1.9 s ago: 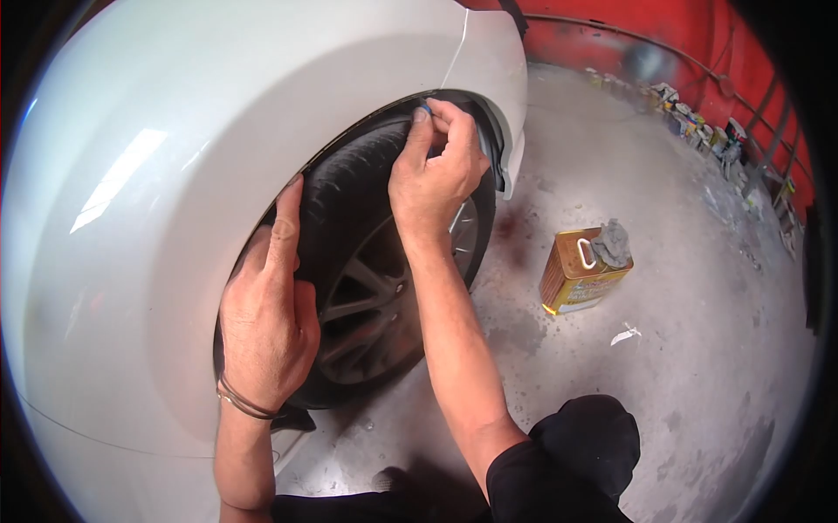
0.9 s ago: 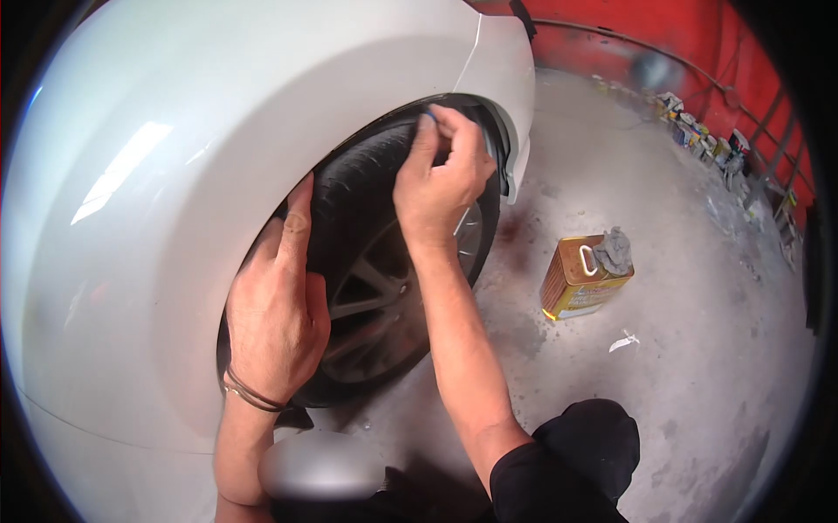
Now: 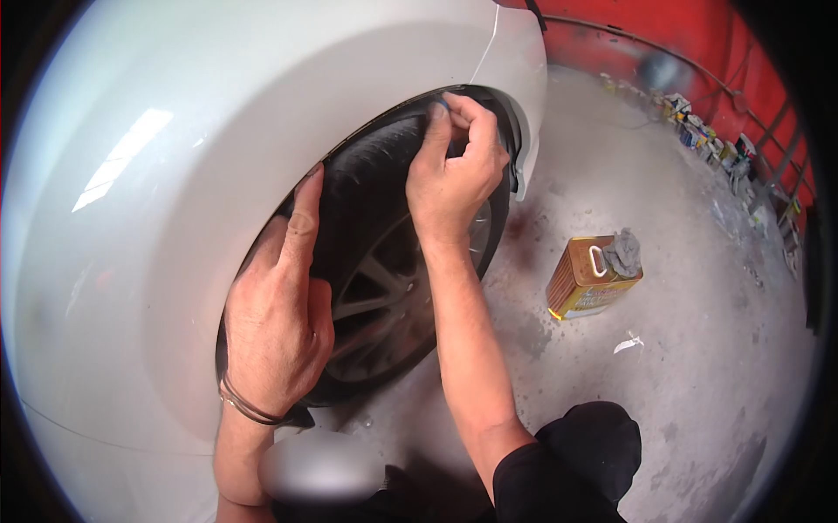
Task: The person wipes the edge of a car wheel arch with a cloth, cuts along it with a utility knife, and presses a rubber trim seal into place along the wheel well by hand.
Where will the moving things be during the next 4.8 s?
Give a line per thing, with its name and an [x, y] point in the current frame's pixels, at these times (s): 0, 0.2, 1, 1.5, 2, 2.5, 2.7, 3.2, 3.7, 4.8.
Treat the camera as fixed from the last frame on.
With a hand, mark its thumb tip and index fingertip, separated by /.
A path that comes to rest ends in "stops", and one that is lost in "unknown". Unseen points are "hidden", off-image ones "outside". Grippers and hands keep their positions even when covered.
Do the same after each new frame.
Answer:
small blue utility knife: [443, 101] [454, 101] [490, 293] [459, 151] [447, 134] [432, 114] [438, 103] [443, 100] [449, 98] [453, 96]
left hand: [283, 302]/[317, 164] [284, 300]/[320, 164] [301, 294]/[311, 166] [296, 298]/[311, 174] [290, 292]/[306, 170] [291, 292]/[305, 172] [289, 293]/[306, 175] [298, 298]/[305, 171] [289, 294]/[308, 167] [290, 298]/[311, 166]
right hand: [436, 109]/[446, 99] [446, 108]/[456, 100] [490, 275]/[491, 266] [461, 168]/[465, 157] [436, 129]/[445, 116] [437, 124]/[445, 112] [443, 117]/[451, 106] [438, 115]/[441, 112] [446, 109]/[451, 104] [447, 104]/[454, 101]

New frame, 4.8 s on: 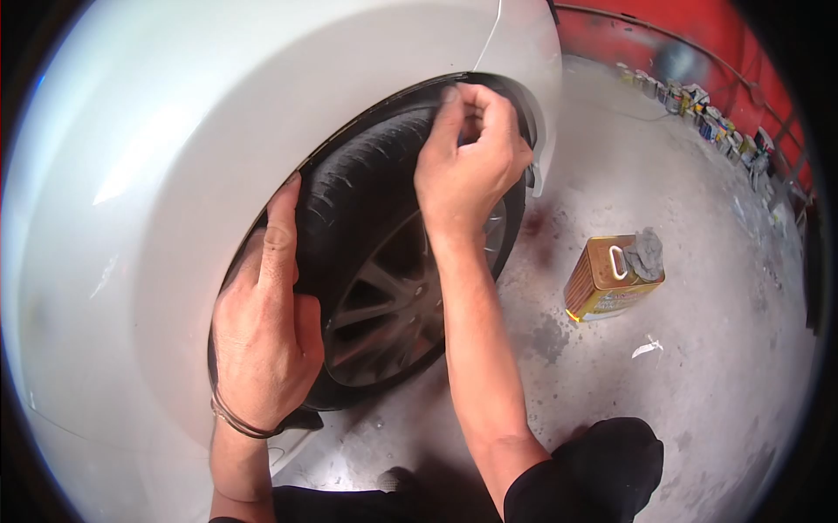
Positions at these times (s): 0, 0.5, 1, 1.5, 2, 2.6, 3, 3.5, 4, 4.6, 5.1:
small blue utility knife: [456, 85] [479, 94] [483, 93] [466, 89] [456, 89] [431, 93] [429, 93] [448, 87] [407, 98] [406, 101] [392, 122]
right hand: [449, 94]/[457, 90] [473, 104]/[481, 107] [481, 104]/[486, 107] [467, 98]/[471, 99] [448, 98]/[456, 100] [432, 103]/[437, 103] [428, 104]/[434, 101] [441, 97]/[448, 98] [409, 110]/[415, 107] [408, 113]/[413, 114] [390, 136]/[394, 136]

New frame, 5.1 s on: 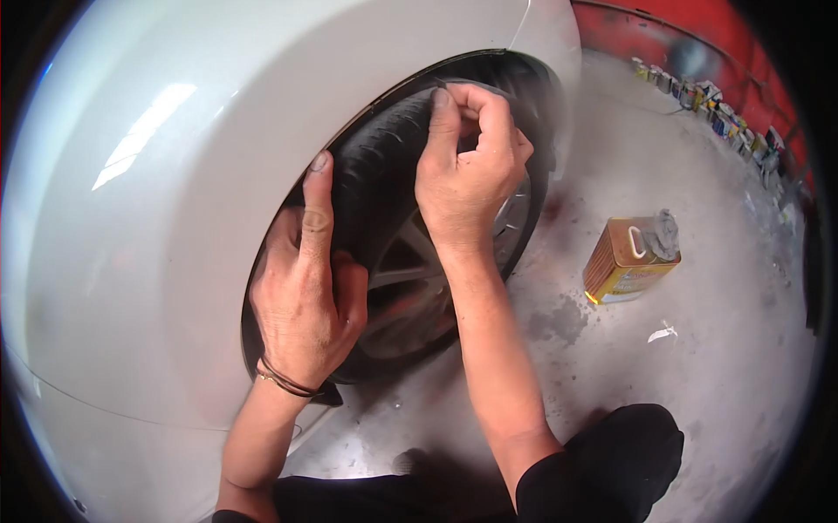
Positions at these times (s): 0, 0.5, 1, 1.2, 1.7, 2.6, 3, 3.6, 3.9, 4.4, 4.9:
small blue utility knife: [441, 85] [425, 83] [407, 88] [396, 97] [390, 110] [385, 100] [427, 97] [455, 116] [428, 109] [386, 114] [392, 122]
left hand: [322, 271]/[318, 148] [321, 266]/[318, 147] [327, 260]/[327, 144] [324, 267]/[320, 149] [324, 271]/[322, 155] [323, 266]/[323, 148] [326, 268]/[322, 156] [415, 258]/[391, 203] [366, 254]/[324, 145] [318, 268]/[311, 160] [334, 250]/[391, 257]
right hand: [439, 97]/[443, 97] [425, 93]/[431, 90] [414, 98]/[420, 97] [401, 105]/[406, 108] [389, 118]/[399, 119] [393, 111]/[394, 111] [431, 106]/[435, 100] [461, 126]/[466, 126] [426, 115]/[437, 111] [389, 125]/[394, 117] [442, 149]/[448, 143]

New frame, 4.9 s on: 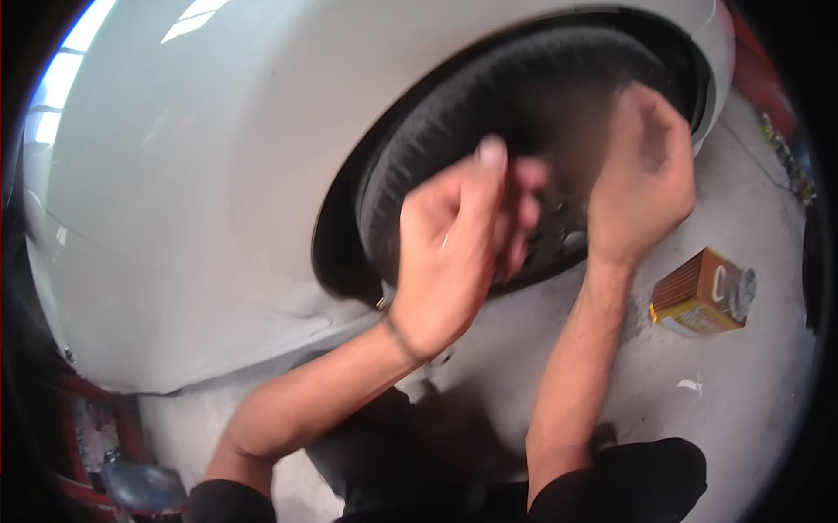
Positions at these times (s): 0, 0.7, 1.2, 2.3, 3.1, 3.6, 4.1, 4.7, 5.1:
small blue utility knife: [591, 38] [595, 54] [587, 57] [584, 15] [589, 18] [494, 33] [497, 53] [472, 50] [502, 47]
left hand: [489, 137]/[537, 175] [470, 44]/[484, 54] [487, 44]/[495, 57] [438, 59]/[456, 74] [440, 60]/[447, 81] [437, 61]/[444, 63] [430, 66]/[432, 67] [432, 65]/[434, 74] [433, 65]/[436, 87]
right hand: [625, 92]/[631, 90] [603, 67]/[611, 62] [594, 63]/[599, 56] [576, 27]/[587, 23] [587, 25]/[594, 36] [506, 46]/[511, 48] [508, 63]/[513, 72] [477, 62]/[485, 68] [501, 62]/[510, 66]

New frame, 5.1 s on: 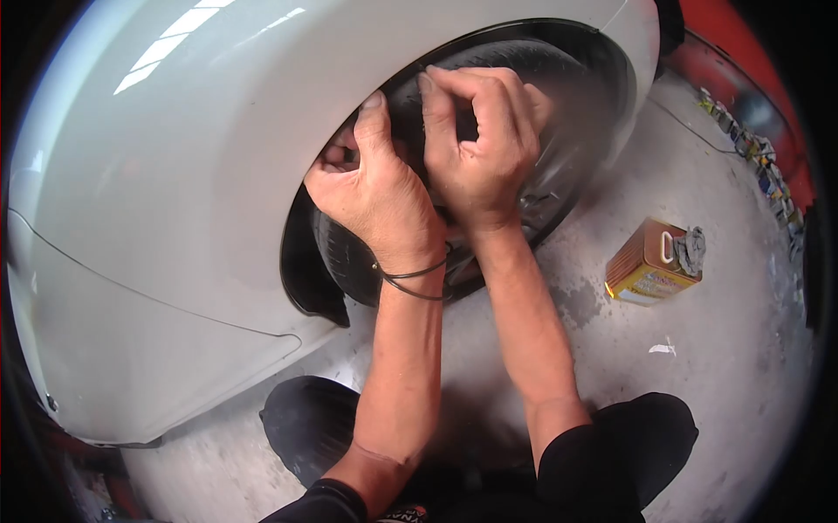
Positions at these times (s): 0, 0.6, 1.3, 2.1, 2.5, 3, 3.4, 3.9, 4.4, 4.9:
small blue utility knife: [423, 71] [535, 33] [460, 39] [523, 39] [531, 29] [509, 33] [508, 31] [503, 39] [491, 34] [514, 34]
left hand: [370, 91]/[374, 108] [374, 88]/[382, 106] [376, 90]/[374, 103] [456, 34]/[469, 38] [459, 34]/[474, 38] [461, 39]/[472, 43] [457, 38]/[468, 40] [441, 47]/[456, 68] [437, 45]/[447, 72] [435, 52]/[444, 51]
right hand: [423, 83]/[429, 84] [530, 43]/[535, 47] [467, 44]/[470, 52] [520, 47]/[531, 49] [525, 37]/[535, 39] [507, 40]/[514, 44] [506, 38]/[514, 42] [504, 47]/[511, 45] [495, 44]/[500, 46] [508, 42]/[516, 45]

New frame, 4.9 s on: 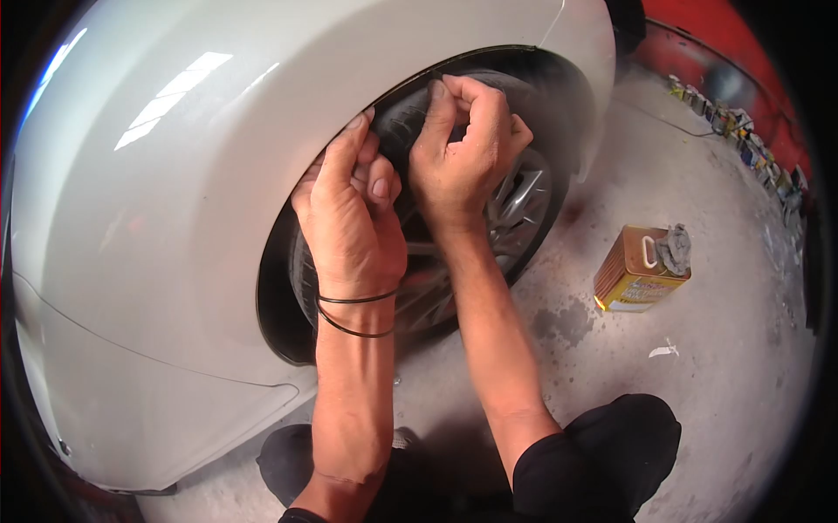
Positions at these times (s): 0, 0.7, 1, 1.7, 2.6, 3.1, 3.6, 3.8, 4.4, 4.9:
small blue utility knife: [439, 77] [442, 83] [423, 87] [416, 83] [422, 86] [430, 82] [412, 88] [427, 79] [428, 80] [417, 81]
right hand: [435, 87]/[441, 89] [441, 93]/[448, 92] [423, 96]/[431, 96] [423, 91]/[425, 94] [421, 98]/[426, 99] [432, 94]/[436, 96] [413, 97]/[419, 100] [425, 95]/[428, 97] [428, 93]/[434, 94] [417, 93]/[423, 94]

